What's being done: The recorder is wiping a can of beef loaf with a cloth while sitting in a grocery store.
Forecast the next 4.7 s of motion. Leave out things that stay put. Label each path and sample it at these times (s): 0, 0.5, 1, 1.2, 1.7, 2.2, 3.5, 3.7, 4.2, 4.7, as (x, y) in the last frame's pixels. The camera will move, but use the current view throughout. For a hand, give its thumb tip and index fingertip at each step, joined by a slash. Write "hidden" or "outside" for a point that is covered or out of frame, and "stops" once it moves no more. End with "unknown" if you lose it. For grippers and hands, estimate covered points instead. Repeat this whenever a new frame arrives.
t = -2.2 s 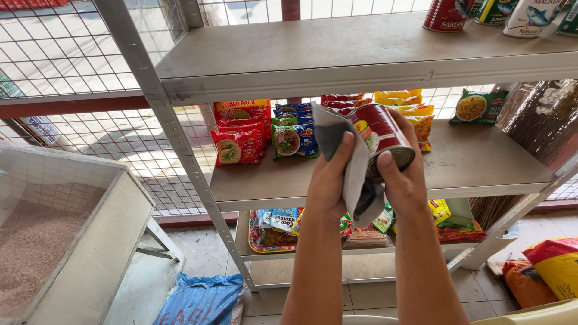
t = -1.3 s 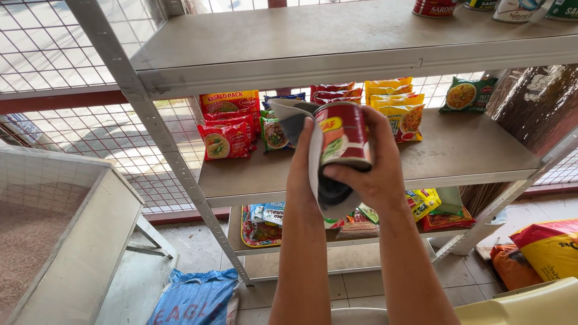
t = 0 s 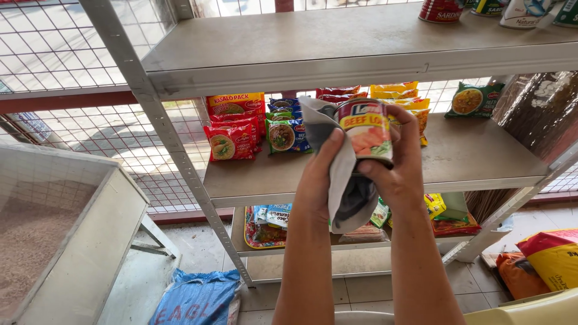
red beef loaf can: (366, 132) (345, 148) (347, 147) (364, 134) (348, 152) (350, 151) (339, 158) (352, 145) (346, 142) (362, 130)
gray cloth: (338, 166) (313, 160) (314, 159) (333, 162) (315, 160) (322, 161) (310, 161) (326, 167) (317, 163) (341, 163)
left hand: (333, 132)/(356, 129) (305, 128)/(333, 123) (306, 128)/(339, 123) (326, 134)/(351, 133) (306, 129)/(343, 125) (314, 131)/(337, 126) (303, 128)/(332, 125) (313, 130)/(345, 132) (309, 128)/(342, 125) (338, 133)/(356, 127)
right hand: (359, 166)/(385, 108) (323, 194)/(358, 110) (332, 197)/(360, 110) (342, 177)/(384, 107) (347, 192)/(363, 115) (350, 192)/(363, 113) (330, 200)/(354, 119) (341, 180)/(367, 118) (335, 177)/(365, 116) (352, 154)/(379, 105)

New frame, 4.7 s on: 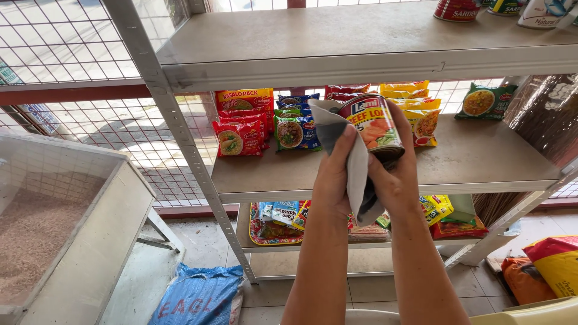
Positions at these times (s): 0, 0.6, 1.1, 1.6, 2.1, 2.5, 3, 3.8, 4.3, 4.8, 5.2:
red beef loaf can: (373, 127) (382, 127) (374, 136) (361, 148) (371, 135) (382, 128) (369, 142) (386, 136) (359, 146) (372, 141) (382, 133)
gray cloth: (350, 161) (358, 161) (349, 163) (330, 158) (344, 158) (357, 159) (342, 160) (357, 163) (328, 156) (346, 162) (355, 162)
left hand: (348, 129)/(366, 124) (360, 137)/(372, 133) (342, 132)/(363, 130) (319, 125)/(350, 123) (337, 125)/(358, 122) (343, 126)/(367, 128) (327, 123)/(359, 125) (351, 131)/(373, 136) (319, 124)/(351, 124) (340, 128)/(358, 129) (352, 131)/(367, 135)
right hand: (362, 152)/(391, 102) (368, 144)/(396, 103) (365, 169)/(390, 110) (353, 188)/(371, 116) (363, 172)/(388, 105) (367, 146)/(398, 105) (359, 167)/(382, 113) (392, 160)/(399, 116) (359, 179)/(377, 114) (360, 172)/(382, 115) (366, 158)/(391, 116)

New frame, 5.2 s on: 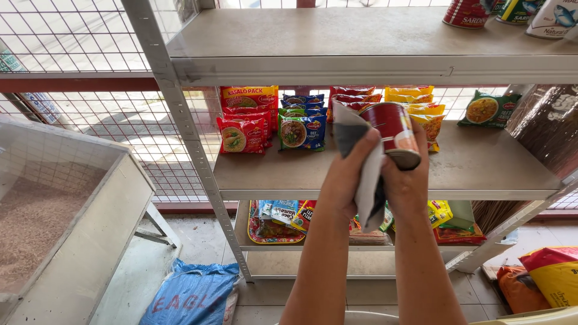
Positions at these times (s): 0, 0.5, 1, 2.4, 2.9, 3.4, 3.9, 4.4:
red beef loaf can: (393, 135) (366, 148) (360, 155) (369, 148) (388, 133) (391, 138) (361, 148) (370, 147)
gray cloth: (363, 162) (335, 157) (325, 155) (337, 157) (363, 163) (360, 164) (327, 155) (338, 160)
left hand: (362, 131)/(376, 136) (325, 126)/(348, 128) (316, 124)/(343, 121) (326, 124)/(357, 124) (368, 140)/(377, 135) (358, 136)/(370, 132) (324, 126)/(354, 126) (335, 127)/(364, 125)
right hand: (376, 158)/(401, 118) (360, 189)/(385, 117) (357, 195)/(372, 118) (362, 180)/(377, 123) (392, 155)/(398, 116) (408, 158)/(394, 121) (369, 185)/(380, 122) (382, 181)/(379, 120)

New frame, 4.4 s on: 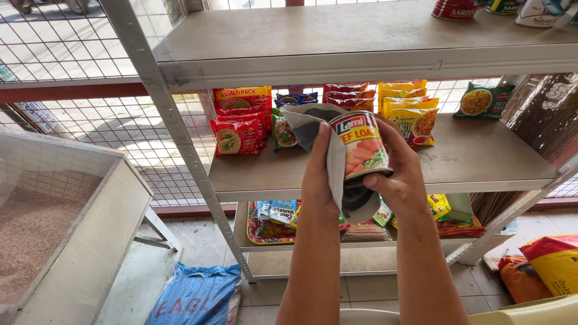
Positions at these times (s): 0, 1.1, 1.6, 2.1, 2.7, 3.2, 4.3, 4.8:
gray cloth: (331, 159) (318, 142) (324, 146) (326, 151) (323, 141) (325, 145) (319, 140) (332, 143)
left hand: (325, 127)/(355, 123) (325, 128)/(320, 121) (330, 136)/(331, 135) (335, 137)/(333, 141) (337, 134)/(328, 125) (332, 133)/(330, 133) (323, 128)/(318, 119) (337, 127)/(334, 129)
right hand: (373, 179)/(369, 117) (354, 183)/(359, 130) (355, 177)/(369, 127) (347, 186)/(362, 126) (360, 184)/(369, 125) (349, 186)/(362, 128) (350, 179)/(364, 129) (360, 179)/(368, 132)

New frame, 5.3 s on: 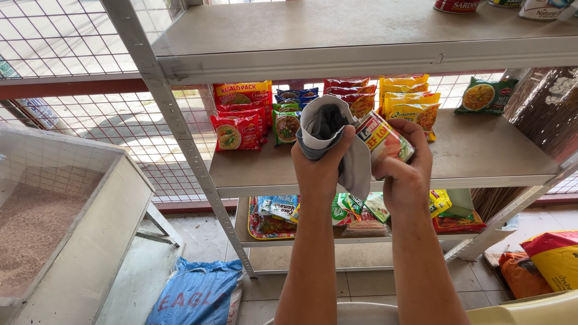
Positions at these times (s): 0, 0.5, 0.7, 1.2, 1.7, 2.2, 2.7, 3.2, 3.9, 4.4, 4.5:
red beef loaf can: (384, 143) (386, 143) (373, 154) (384, 145) (368, 161) (372, 151) (360, 160) (386, 156) (404, 143) (415, 145) (414, 145)
gray cloth: (336, 141) (348, 147) (340, 145) (335, 142) (327, 141) (320, 140) (312, 141) (341, 145) (372, 158) (385, 168) (400, 167)
left hand: (350, 130)/(339, 122) (357, 128)/(351, 128) (345, 123)/(345, 130) (334, 121)/(339, 127) (319, 120)/(328, 125) (309, 119)/(318, 119) (304, 121)/(317, 121) (343, 133)/(340, 121) (379, 141)/(368, 125) (385, 144)/(360, 127) (408, 161)/(374, 126)
right hand: (383, 163)/(391, 123) (386, 164)/(396, 128) (355, 164)/(374, 133) (373, 157)/(396, 131) (349, 160)/(365, 138) (362, 163)/(383, 133) (352, 176)/(368, 141) (403, 162)/(400, 125) (440, 130)/(415, 124) (438, 131)/(410, 128) (442, 131)/(408, 124)

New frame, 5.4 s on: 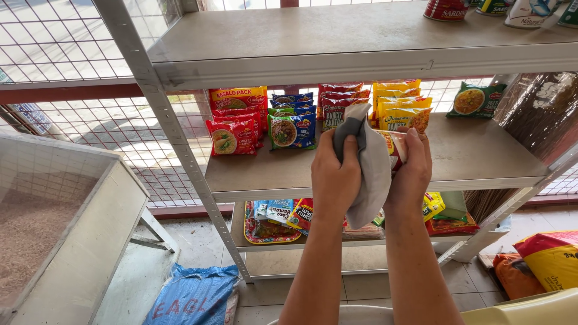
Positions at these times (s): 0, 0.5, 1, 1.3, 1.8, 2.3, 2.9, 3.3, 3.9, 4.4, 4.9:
red beef loaf can: (394, 150) (405, 145) (401, 156) (423, 151) (407, 151) (400, 153) (397, 149) (383, 156) (406, 137) (374, 137) (365, 161)
gray cloth: (365, 164) (376, 166) (361, 166) (381, 178) (378, 173) (364, 167) (373, 166) (346, 158) (380, 150) (351, 152) (332, 147)
left hand: (350, 136)/(343, 132) (386, 145)/(365, 126) (364, 136)/(365, 133) (392, 160)/(385, 143) (398, 161)/(366, 119) (373, 140)/(350, 125) (395, 160)/(358, 116) (352, 131)/(328, 114) (396, 154)/(360, 108) (367, 140)/(338, 131) (327, 124)/(315, 120)
right hand: (417, 134)/(400, 129) (429, 133)/(408, 127) (436, 137)/(417, 128) (464, 139)/(435, 131) (422, 132)/(394, 129) (429, 132)/(405, 126) (404, 131)/(379, 127) (406, 136)/(389, 128) (431, 133)/(393, 119) (377, 146)/(368, 132) (362, 164)/(352, 142)

